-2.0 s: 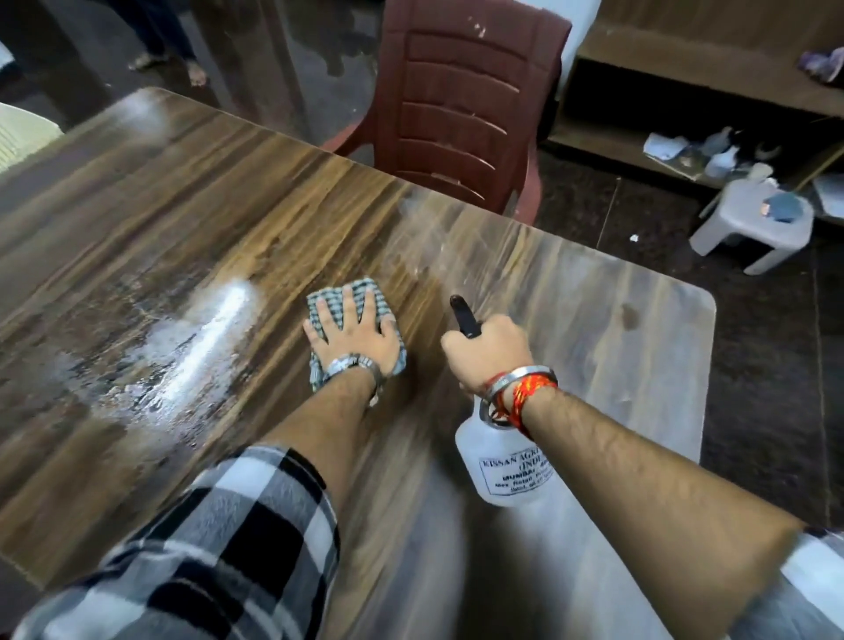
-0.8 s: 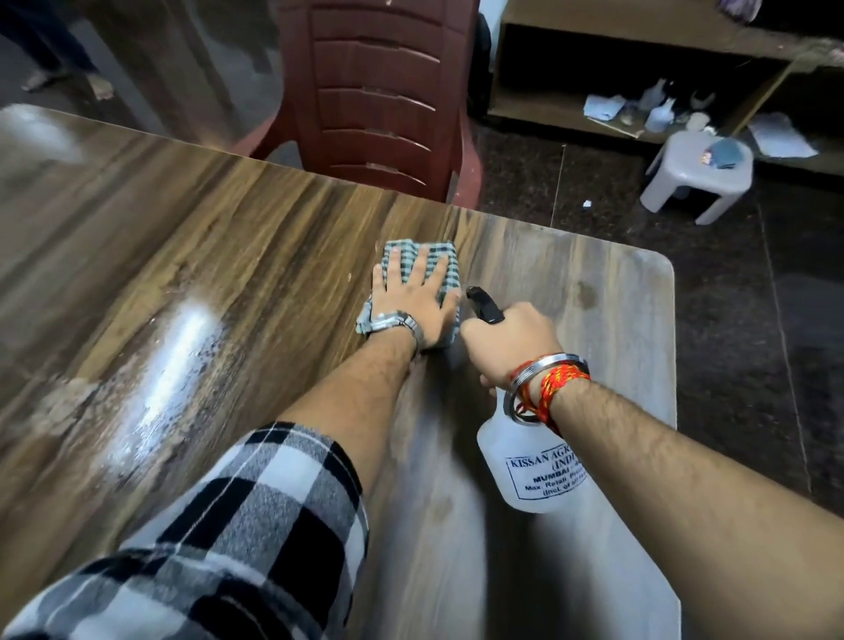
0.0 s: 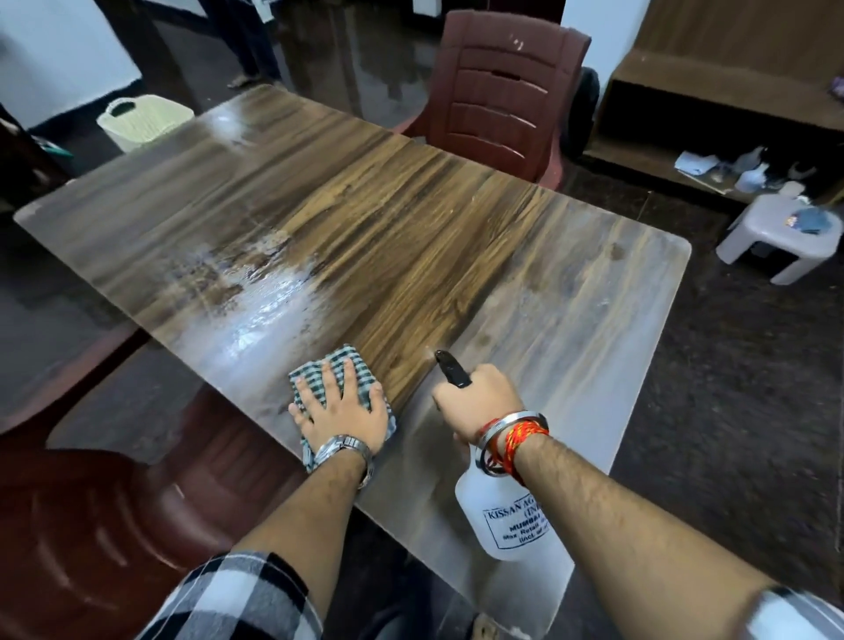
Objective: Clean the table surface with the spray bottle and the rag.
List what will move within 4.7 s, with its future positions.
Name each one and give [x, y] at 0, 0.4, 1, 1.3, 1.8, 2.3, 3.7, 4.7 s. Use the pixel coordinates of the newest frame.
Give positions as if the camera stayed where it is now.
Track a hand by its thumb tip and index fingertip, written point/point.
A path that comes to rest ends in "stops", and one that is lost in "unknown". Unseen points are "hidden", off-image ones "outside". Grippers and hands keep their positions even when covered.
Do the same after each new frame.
green checkered rag: [339, 396] [321, 434] [368, 404] [470, 321] [549, 227] [589, 218] [575, 367] [439, 503]
white spray bottle with black nozzle: [497, 482] [494, 572] [545, 457] [578, 370] [630, 322] [655, 323] [673, 403] [599, 637]
left hand: [373, 385]/[345, 360] [358, 425]/[323, 401] [415, 392]/[378, 368] [512, 319]/[487, 293] [582, 231]/[569, 211] [624, 228]/[619, 207] [585, 412]/[610, 406] [481, 517]/[472, 461]
right hand: [438, 393]/[447, 404] [420, 474]/[432, 486] [509, 361]/[505, 381] [555, 291]/[563, 302] [618, 257]/[625, 270] [648, 255]/[652, 272] [669, 312]/[675, 328] [561, 506]/[575, 519]

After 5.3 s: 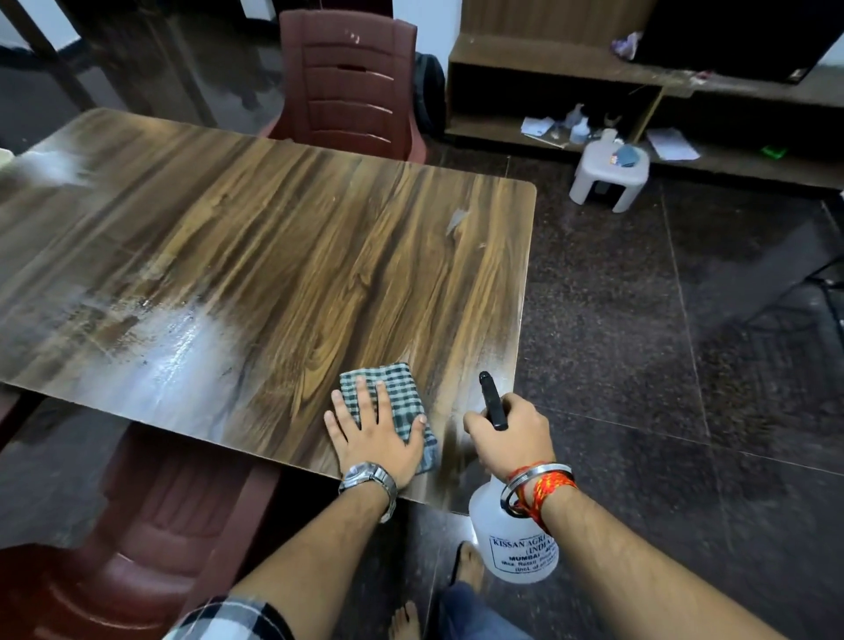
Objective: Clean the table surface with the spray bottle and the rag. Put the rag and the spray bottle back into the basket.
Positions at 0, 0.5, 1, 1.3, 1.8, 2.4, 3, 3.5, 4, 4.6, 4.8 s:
green checkered rag: [389, 409] [424, 305] [451, 229] [448, 229] [355, 336] [314, 398] [307, 387] [139, 383] outside outside outside
white spray bottle with black nozzle: [512, 504] [519, 387] [526, 321] [522, 326] [471, 356] [427, 398] [389, 413] [239, 460] outside outside outside
left hand: [419, 417]/[375, 382] [458, 295]/[420, 272] [477, 216]/[447, 198] [474, 218]/[442, 199] [382, 316]/[336, 301] [333, 373]/[305, 393] [304, 387]/[296, 353] [18, 408]/[44, 400] outside outside outside
right hand: [472, 416]/[487, 425] [483, 286]/[490, 307] [498, 228]/[506, 243] [491, 233]/[499, 249] [418, 267]/[431, 281] [352, 323]/[370, 330] [303, 344]/[321, 350] [79, 401]/[111, 411] outside outside outside

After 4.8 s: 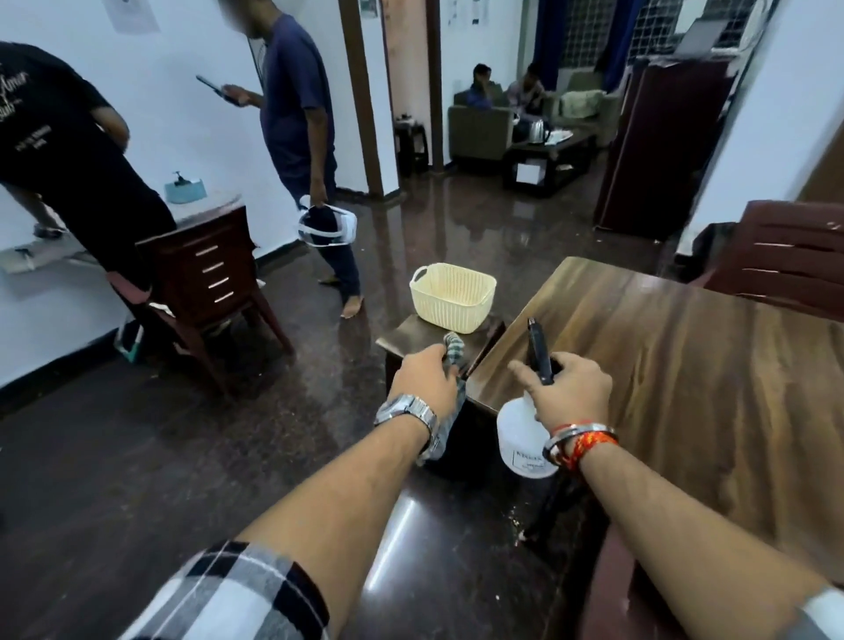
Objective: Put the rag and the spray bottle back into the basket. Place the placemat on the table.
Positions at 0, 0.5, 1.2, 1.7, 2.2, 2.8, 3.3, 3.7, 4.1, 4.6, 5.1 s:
green checkered rag: [450, 389] [408, 295] [439, 272] [446, 288] [443, 299] [443, 299] [443, 299] [443, 299] [443, 299] [443, 299] hidden
white spray bottle with black nozzle: [529, 420] [446, 267] [458, 252] [458, 276] [455, 281] stops
brown woven placemat: [415, 339] [415, 339] [415, 339] [415, 339] [415, 339] [426, 335] [426, 338] [423, 331] [419, 316] [466, 250] [605, 216]
left hand: [453, 363]/[449, 364] [405, 261]/[405, 267] [434, 247]/[436, 249] [440, 265]/[440, 265] [408, 269]/[407, 269] [408, 331]/[397, 328] [402, 328]/[397, 323] [400, 323]/[399, 323] [399, 310]/[406, 307] [458, 241]/[460, 241] [580, 189]/[582, 185]
right hand: [513, 359]/[535, 386] [456, 247]/[461, 257] [464, 246]/[469, 250] [464, 272]/[469, 277] [459, 280]/[472, 281] [444, 353]/[466, 362] [446, 357]/[464, 372] [446, 352]/[454, 356] [447, 340]/[460, 337] [510, 278]/[516, 279] [685, 274]/[700, 277]

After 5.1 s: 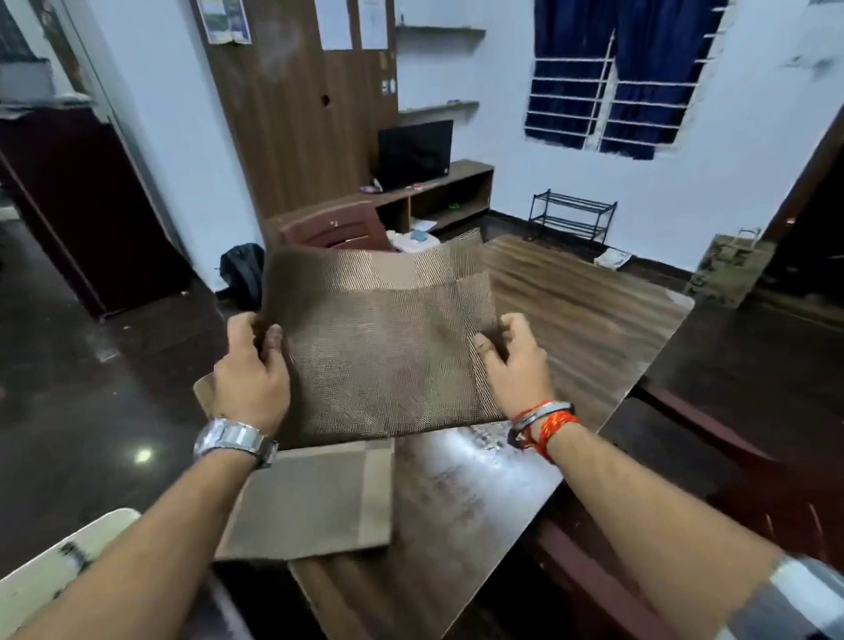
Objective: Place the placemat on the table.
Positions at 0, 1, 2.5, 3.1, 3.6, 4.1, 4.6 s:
brown woven placemat: [380, 343] [523, 352] [540, 392] [540, 393] [557, 377] stops
brown woven placemat: [311, 499] [311, 499] [311, 499] [311, 499] [311, 499] [276, 546] [314, 526]
left hand: [273, 327]/[261, 319] [470, 258]/[463, 257] [567, 369]/[565, 351] [567, 369]/[563, 350] [421, 382]/[393, 376] [335, 421]/[289, 451] [295, 436]/[230, 475]
right hand: [478, 338]/[488, 331] [609, 312]/[618, 319] [573, 376]/[591, 365] [572, 376]/[589, 367] [491, 379]/[489, 379] [379, 447]/[389, 422] [377, 418]/[372, 415]

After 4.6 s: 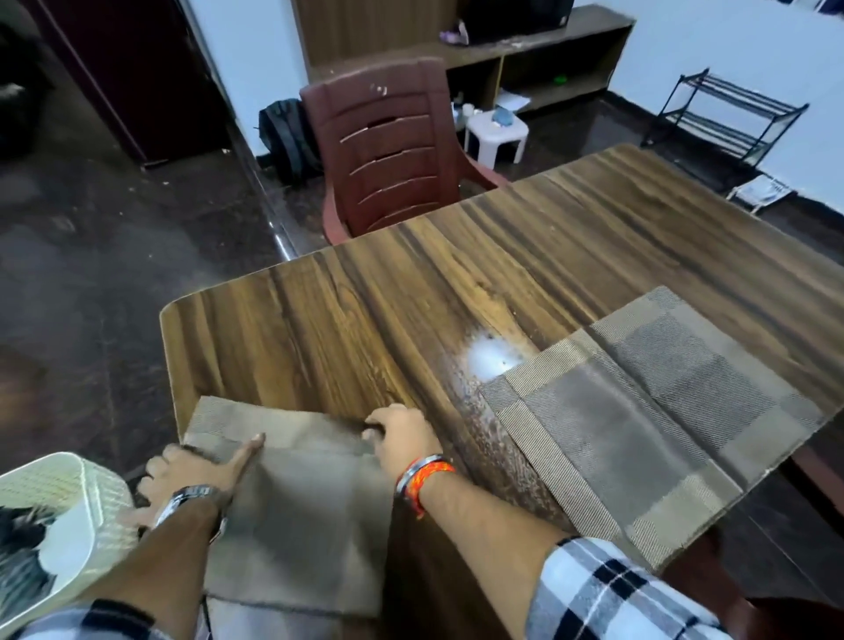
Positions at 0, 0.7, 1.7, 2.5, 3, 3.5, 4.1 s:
brown woven placemat: [290, 504] [407, 380] [479, 196] [481, 269] [480, 263] [485, 260] [488, 259]
left hand: [256, 431]/[171, 461] [334, 305]/[323, 313] [438, 40]/outside [491, 284]/[474, 252] [485, 274]/[467, 243] stops
right hand: [369, 433]/[366, 421] [485, 324]/[493, 322] [517, 218]/[528, 213] [489, 261]/[481, 236] [474, 255]/[475, 235] stops

